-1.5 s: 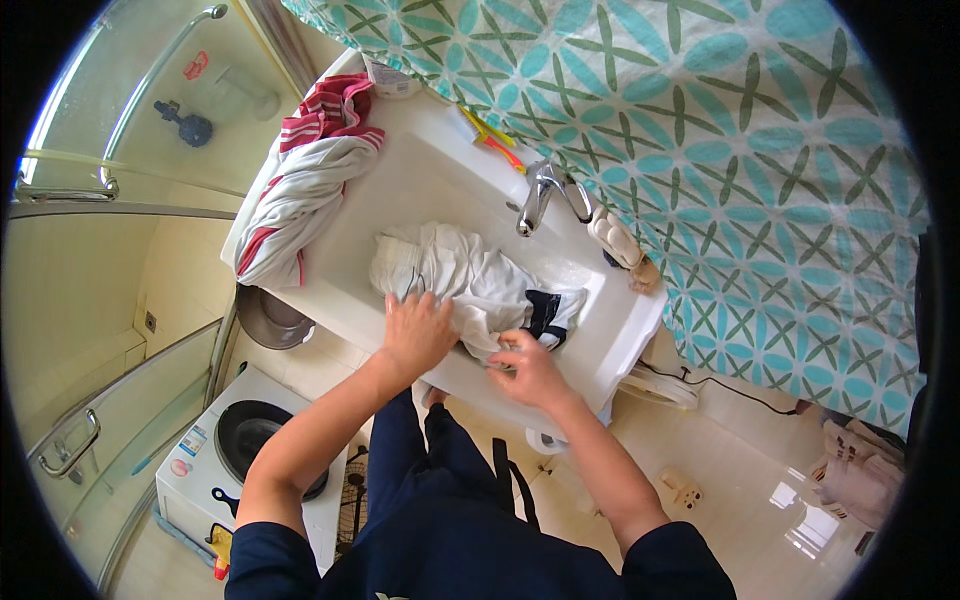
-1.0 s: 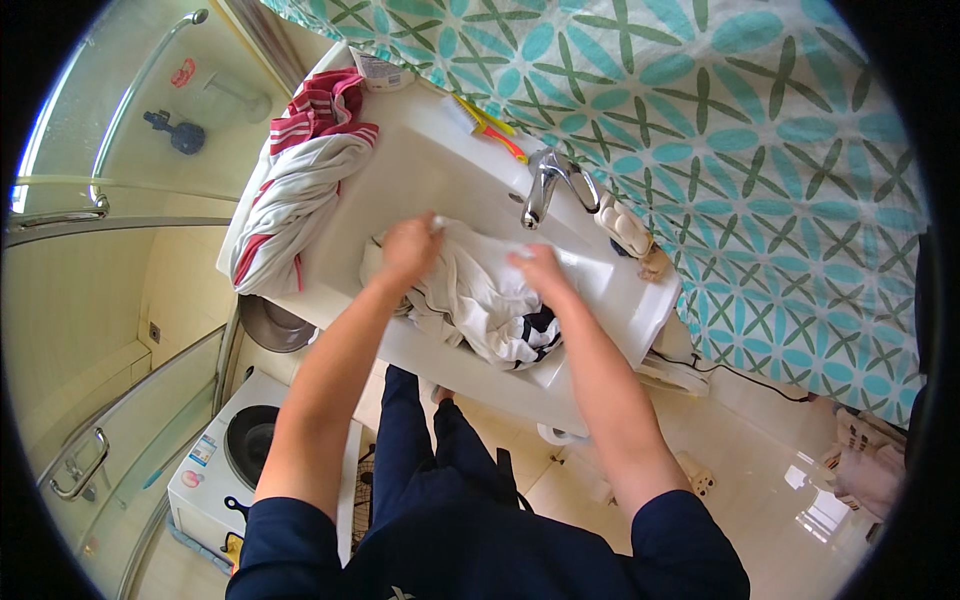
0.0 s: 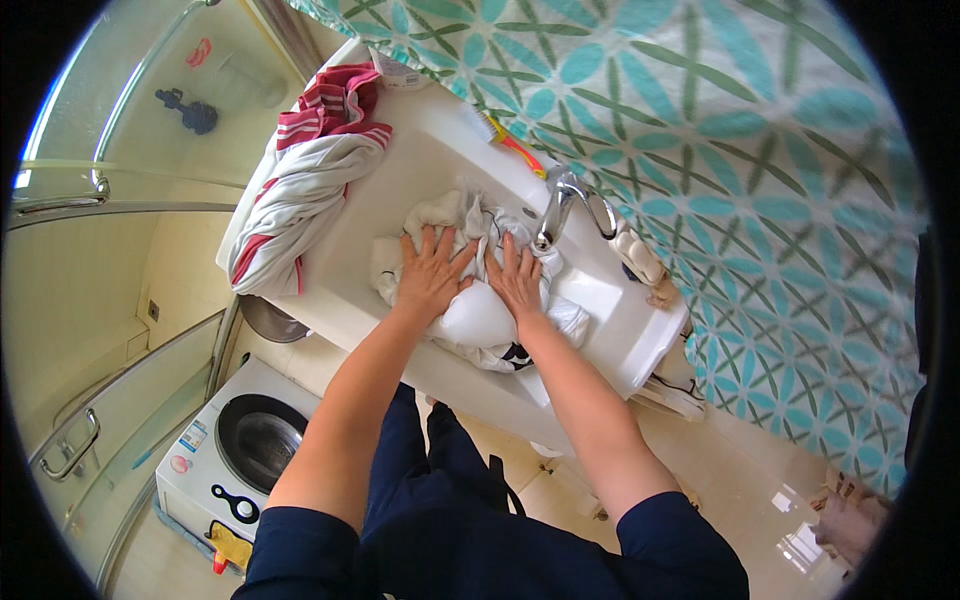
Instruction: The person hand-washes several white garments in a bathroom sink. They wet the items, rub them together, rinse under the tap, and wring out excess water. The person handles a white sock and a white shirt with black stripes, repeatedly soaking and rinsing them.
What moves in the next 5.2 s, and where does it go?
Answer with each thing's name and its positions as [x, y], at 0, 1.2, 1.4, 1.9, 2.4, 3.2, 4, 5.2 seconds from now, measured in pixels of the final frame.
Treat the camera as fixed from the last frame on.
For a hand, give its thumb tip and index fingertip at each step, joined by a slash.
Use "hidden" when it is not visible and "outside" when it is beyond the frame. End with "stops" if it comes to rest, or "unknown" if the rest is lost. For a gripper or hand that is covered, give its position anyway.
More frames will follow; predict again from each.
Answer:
white garment with black stripes: [477, 292] [487, 280] [471, 298] [473, 293] [475, 286] [499, 313] [629, 505] [460, 283]
left hand: [472, 280]/[474, 243] [500, 229]/[486, 222] [480, 249]/[475, 247] [467, 254]/[455, 212] [456, 214]/[447, 193] [401, 260]/[411, 248] [581, 544]/[592, 518] [300, 312]/[282, 299]
right hand: [491, 272]/[488, 249] [499, 253]/[513, 244] [525, 276]/[518, 267] [494, 267]/[466, 242] [523, 262]/[529, 263] [568, 349]/[582, 324] [739, 400]/[724, 373] [502, 274]/[524, 264]

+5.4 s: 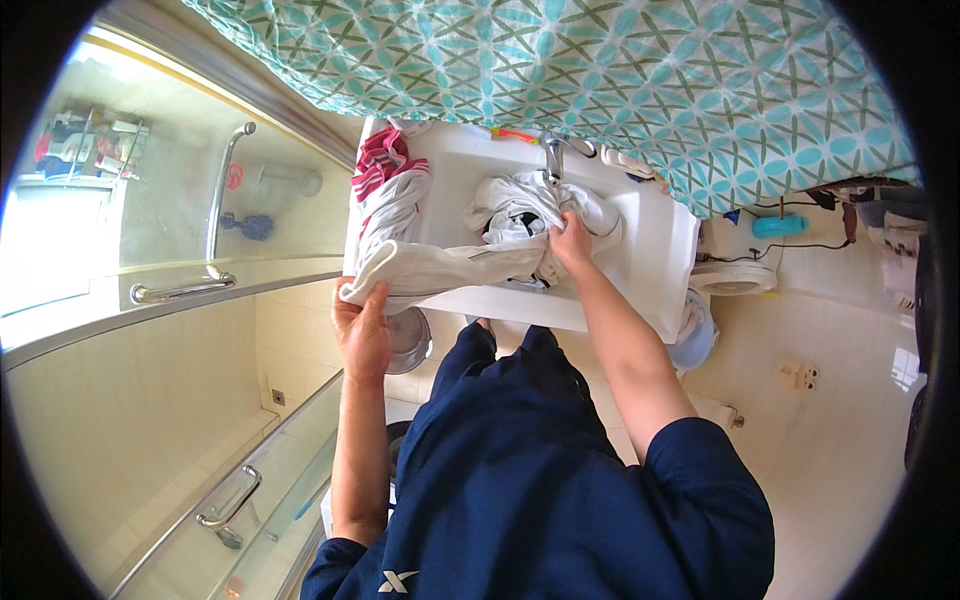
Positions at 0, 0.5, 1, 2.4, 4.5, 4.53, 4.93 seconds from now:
white garment with black stripes: [513, 234] [548, 241] [595, 229] [632, 262] [593, 225] [595, 225] [602, 231]
left hand: [379, 284]/[365, 278] [376, 269]/[362, 272] [399, 268]/[393, 257] [493, 172]/[500, 169] [519, 171]/[535, 190] [519, 173]/[535, 191] [503, 166]/[518, 184]
right hand: [550, 225]/[563, 217] [635, 226]/[627, 238] [717, 182]/[689, 163] [578, 244]/[565, 184] [532, 161]/[525, 193] stops

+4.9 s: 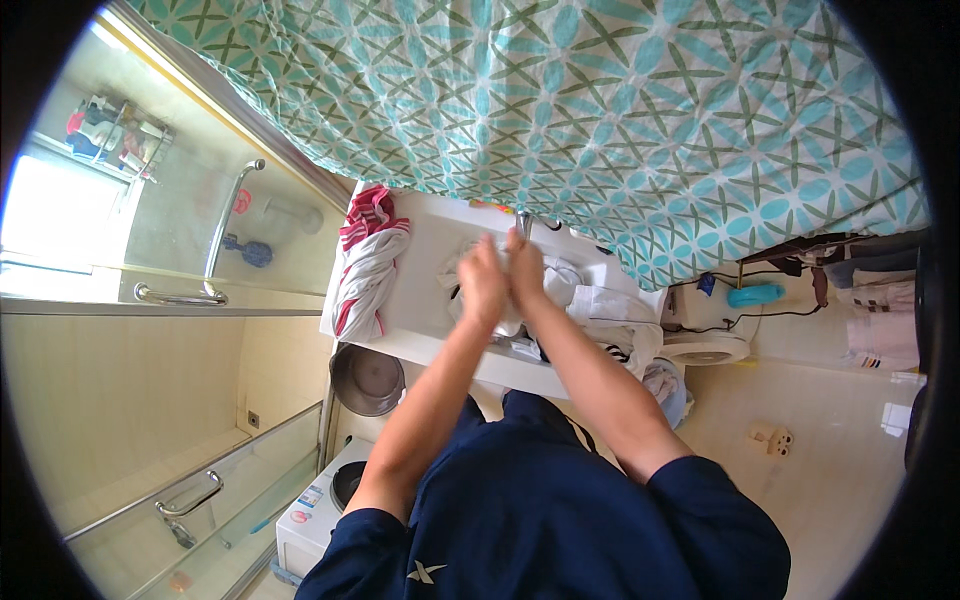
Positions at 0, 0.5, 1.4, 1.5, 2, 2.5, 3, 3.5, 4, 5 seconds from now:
white garment with black stripes: [558, 300] [562, 301] [553, 297] [555, 298] [529, 315] [531, 316] [554, 307] [549, 303] [552, 302] hidden
left hand: [470, 233]/[485, 251] [483, 239]/[500, 258] [468, 245]/[486, 264] [469, 244]/[485, 258] [449, 249]/[466, 257] [492, 315]/[492, 307] [478, 268]/[490, 276] [467, 254]/[482, 266] [459, 280]/[472, 277] [524, 302]/[518, 263]
right hand: [501, 231]/[493, 260] [500, 232]/[497, 259] [484, 237]/[485, 265] [494, 234]/[493, 264] [474, 276]/[477, 259] [516, 262]/[513, 253] [490, 252]/[488, 270] [474, 263]/[471, 278] [468, 261]/[488, 253] unknown

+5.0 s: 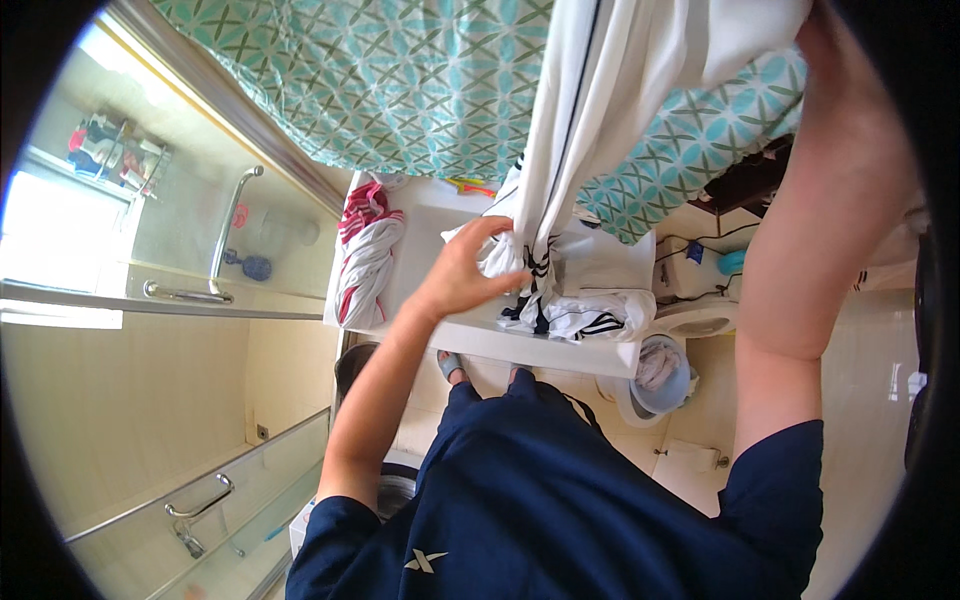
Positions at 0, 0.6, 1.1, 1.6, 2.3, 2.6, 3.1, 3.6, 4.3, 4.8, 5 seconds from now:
white garment with black stripes: hidden [564, 217] [519, 274] [534, 280] [540, 281] [536, 289] [527, 285] [537, 284] [520, 285] [508, 275] [511, 277]
left hand: [512, 263]/[504, 227] [503, 282]/[504, 249] [469, 279]/[516, 277] [497, 258]/[510, 254] [495, 252]/[489, 255] [482, 278]/[488, 279] [511, 313]/[509, 325] [492, 267]/[499, 264] [482, 273]/[514, 265] [507, 270]/[507, 261] [513, 268]/[524, 262]

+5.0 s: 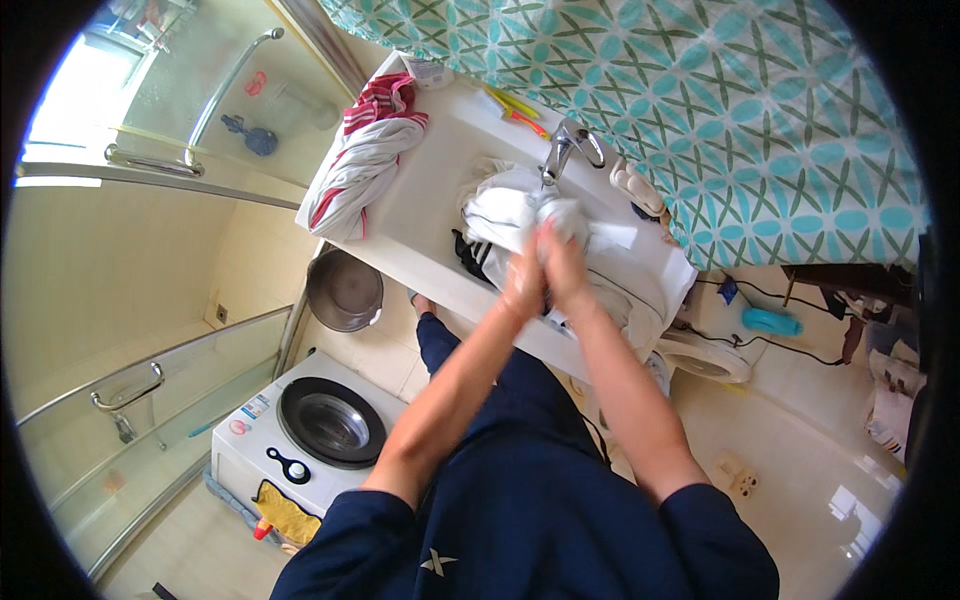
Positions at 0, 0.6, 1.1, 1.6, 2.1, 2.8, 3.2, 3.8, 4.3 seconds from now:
white garment with black stripes: [533, 237] [543, 233] [550, 236] [548, 245] [554, 252] [560, 252] [560, 254] [549, 254] [551, 261]
left hand: [539, 229]/[553, 225] [529, 219]/[547, 216] [528, 227]/[537, 219] [474, 245]/[510, 238] [518, 217]/[523, 214] [531, 230]/[531, 238] [560, 288]/[559, 263] [537, 282]/[555, 267] [532, 288]/[541, 273]
right hand: [544, 223]/[536, 220] [552, 217]/[533, 218] [551, 219]/[536, 217] [583, 225]/[576, 218] [553, 248]/[564, 237] [588, 253]/[577, 249] [581, 281]/[586, 273] [572, 293]/[576, 265] [616, 299]/[603, 275]

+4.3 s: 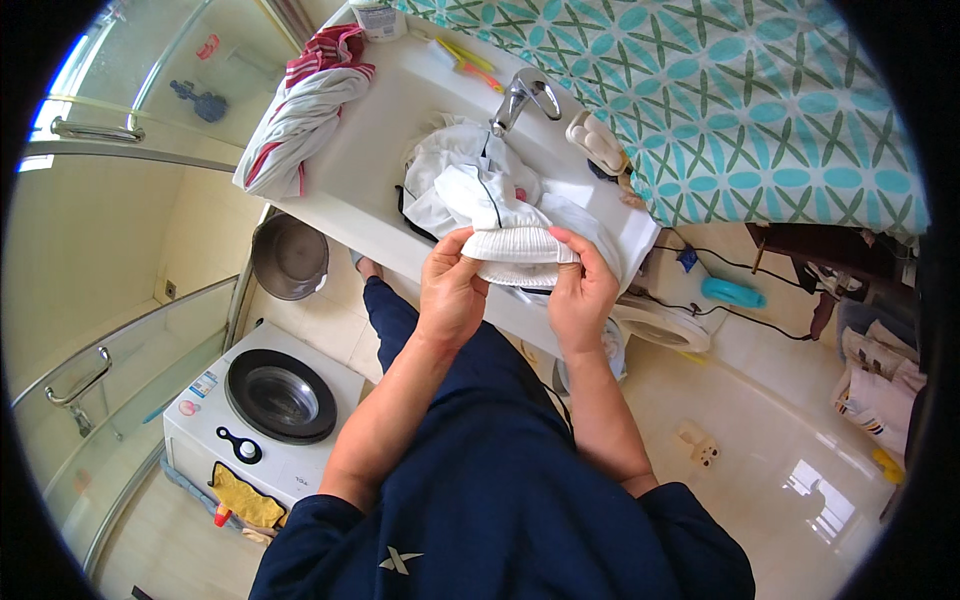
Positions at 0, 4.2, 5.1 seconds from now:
left hand: [477, 242]/[487, 226] [466, 238]/[499, 230] [452, 246]/[485, 228]
right hand: [569, 256]/[555, 229] [807, 555]/[805, 582] [543, 237]/[541, 242]

